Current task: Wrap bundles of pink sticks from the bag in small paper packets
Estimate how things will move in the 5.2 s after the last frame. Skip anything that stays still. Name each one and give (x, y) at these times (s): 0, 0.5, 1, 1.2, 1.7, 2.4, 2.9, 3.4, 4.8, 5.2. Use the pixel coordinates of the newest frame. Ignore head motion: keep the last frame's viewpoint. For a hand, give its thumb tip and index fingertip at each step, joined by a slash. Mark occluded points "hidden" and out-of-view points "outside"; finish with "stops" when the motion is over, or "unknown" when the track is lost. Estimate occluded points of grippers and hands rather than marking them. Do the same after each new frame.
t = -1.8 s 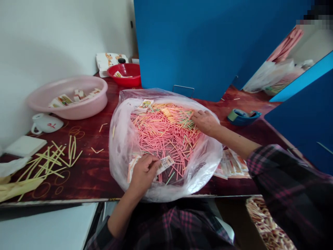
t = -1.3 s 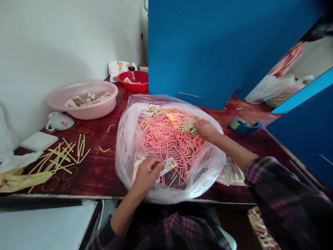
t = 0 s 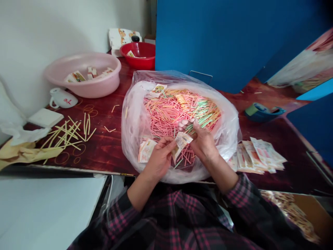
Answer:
small printed packet: (180, 144) (178, 145) (181, 148) (181, 147) (178, 142) (181, 144) (267, 145) (242, 156) stops
bunch of green sticks: (190, 128) (203, 131) (205, 132) (197, 134) hidden hidden hidden hidden hidden hidden
small printed packet: hidden hidden hidden hidden hidden hidden (158, 151) (161, 151) (178, 150) (180, 148)
left hand: (178, 141)/(173, 143) (176, 142)/(169, 142) (178, 144)/(172, 144) (179, 144)/(172, 144) (176, 140)/(170, 142) (181, 146)/(177, 146) (155, 145)/(153, 143) (155, 143)/(156, 144) (177, 145)/(175, 147) (174, 144)/(175, 148)
right hand: (192, 120)/(186, 124) (198, 122)/(193, 126) (200, 126)/(189, 131) (191, 129)/(182, 132) (190, 131)/(183, 127) (180, 144)/(180, 148) (266, 139)/(262, 141) (252, 138)/(252, 132) (183, 140)/(191, 152) (201, 115)/(194, 110)

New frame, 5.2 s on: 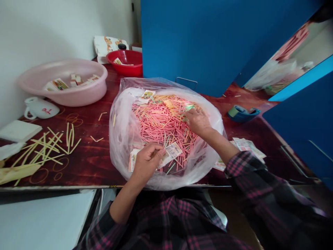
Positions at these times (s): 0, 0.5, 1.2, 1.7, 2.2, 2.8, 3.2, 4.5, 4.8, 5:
small printed packet: (170, 153) (171, 155) (170, 154) (159, 144) (160, 150) (166, 153) (165, 152) (167, 153) (169, 153) (168, 151)
bunch of green sticks: hidden (189, 108) (189, 109) (188, 115) (179, 140) (185, 138) (182, 141) hidden hidden hidden
left hand: (165, 150)/(165, 154) (165, 151)/(165, 154) (165, 151)/(164, 154) (157, 143)/(153, 147) (158, 146)/(151, 147) (164, 148)/(158, 149) (165, 148)/(159, 148) (166, 148)/(160, 150) stops
right hand: (189, 119)/(182, 114) (186, 117)/(185, 117) (189, 111)/(188, 110) (181, 114)/(181, 119) (169, 137)/(170, 142) (180, 132)/(179, 132) (179, 136)/(176, 137) (169, 139)/(165, 138) (174, 133)/(163, 138) (171, 140)/(166, 133)

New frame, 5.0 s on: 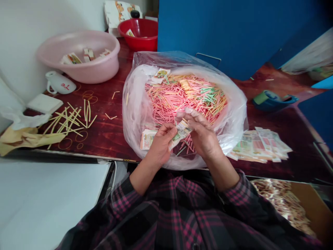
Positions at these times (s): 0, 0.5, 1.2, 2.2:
small printed packet: (180, 133) (179, 130) (181, 129) (259, 142)
left hand: (180, 127)/(173, 130) (179, 125)/(171, 121) (186, 134)/(180, 122) (158, 138)/(158, 137)
right hand: (185, 121)/(180, 114) (184, 123)/(180, 114) (195, 128)/(188, 129) (265, 129)/(269, 117)

